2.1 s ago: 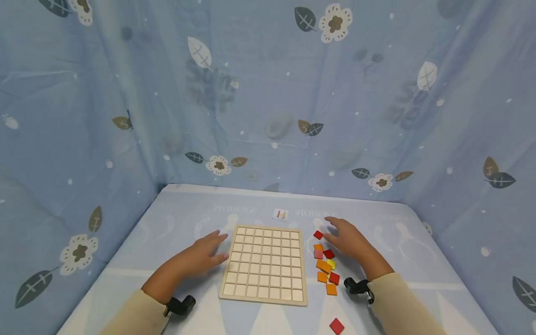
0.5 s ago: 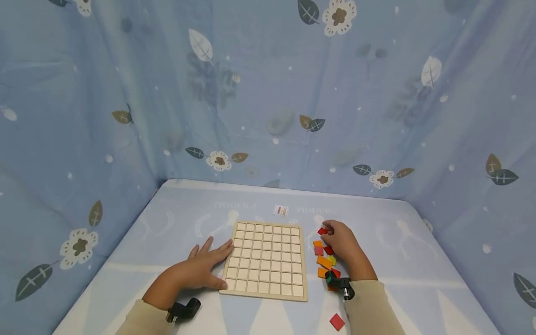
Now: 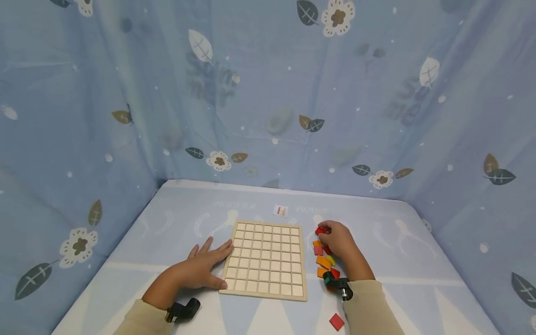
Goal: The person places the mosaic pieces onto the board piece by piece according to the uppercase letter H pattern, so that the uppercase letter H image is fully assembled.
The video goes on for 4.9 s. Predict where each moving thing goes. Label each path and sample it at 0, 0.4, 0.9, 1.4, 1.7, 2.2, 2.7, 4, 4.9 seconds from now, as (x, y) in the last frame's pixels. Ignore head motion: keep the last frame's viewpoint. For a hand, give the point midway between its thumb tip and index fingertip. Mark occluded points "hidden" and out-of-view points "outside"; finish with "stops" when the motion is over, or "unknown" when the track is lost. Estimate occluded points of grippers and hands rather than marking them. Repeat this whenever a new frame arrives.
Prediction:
red square tile: (320, 231) (299, 226) (269, 225) (257, 235) stops
right hand: (315, 232) (293, 226) (264, 226) (252, 235) (253, 235) (254, 236) (262, 230) (322, 250) (325, 252)

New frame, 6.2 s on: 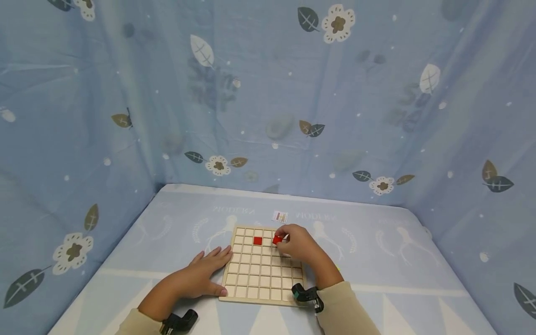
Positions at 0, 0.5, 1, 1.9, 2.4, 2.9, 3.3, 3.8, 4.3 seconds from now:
red square tile: (277, 240) (261, 243) (256, 248) stops
right hand: (275, 242) (258, 245) (253, 249) (254, 249) (269, 243) (304, 244) (310, 252) (314, 258) (316, 258)

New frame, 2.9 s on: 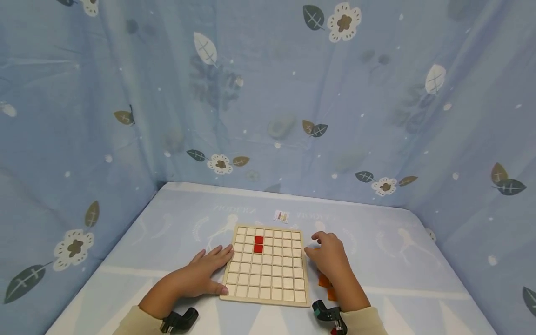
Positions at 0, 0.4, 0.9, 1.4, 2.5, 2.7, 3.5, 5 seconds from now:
red square tile: (321, 257) (321, 257) (322, 255) (322, 255) (286, 249) (276, 249) (259, 254) (257, 256)
right hand: (305, 244) (312, 253) (316, 259) (317, 259) (280, 252) (270, 253) (254, 258) (252, 262)

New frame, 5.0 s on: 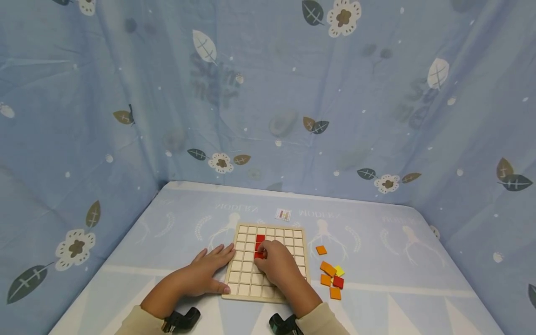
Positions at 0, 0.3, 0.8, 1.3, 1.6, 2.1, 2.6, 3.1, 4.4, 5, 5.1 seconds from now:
red square tile: (338, 282) (338, 282) (339, 282) (339, 281) (339, 281) (338, 281) (338, 282) (336, 275) (274, 259) (258, 263) (258, 263)
right hand: (254, 260) (254, 259) (288, 259) (323, 272) (335, 284) (338, 286) (338, 286) (337, 280) (274, 263) (258, 265) (257, 265)

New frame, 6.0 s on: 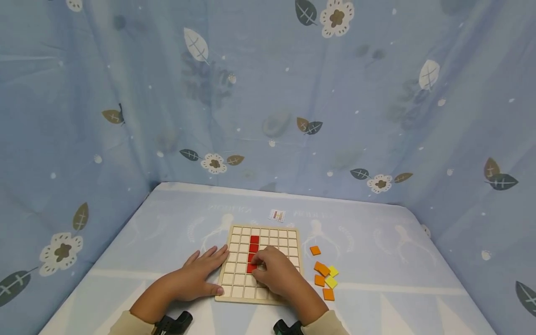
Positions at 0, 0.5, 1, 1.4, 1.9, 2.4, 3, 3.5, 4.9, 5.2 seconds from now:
orange square tile: (328, 294) (328, 294) (328, 294) (328, 294) (328, 295) (328, 294) (320, 280) (297, 261) (338, 263) (343, 261)
orange square tile: (324, 271) (324, 271) (324, 271) (324, 271) (324, 271) (324, 271) hidden hidden (327, 268) (333, 264)
right hand: (251, 269) (263, 265) (303, 280) (322, 296) (325, 301) (326, 299) (314, 284) (292, 264) (328, 264) (335, 260)

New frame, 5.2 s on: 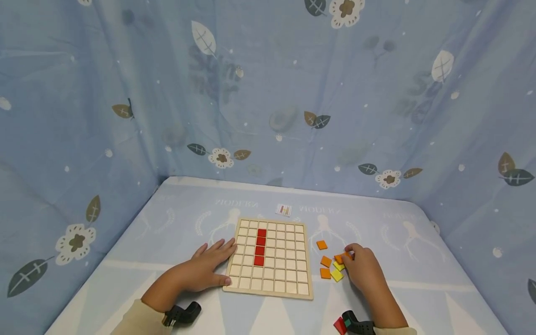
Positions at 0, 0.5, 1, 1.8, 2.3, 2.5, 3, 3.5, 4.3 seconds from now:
red square tile: (340, 326) (340, 326) (340, 326) (340, 326) (340, 326) (340, 326) (338, 318) (320, 291) (267, 266)
right hand: (342, 256) (348, 256) (347, 260) (340, 287) (342, 322) (337, 325) (337, 323) (315, 296) (261, 270)

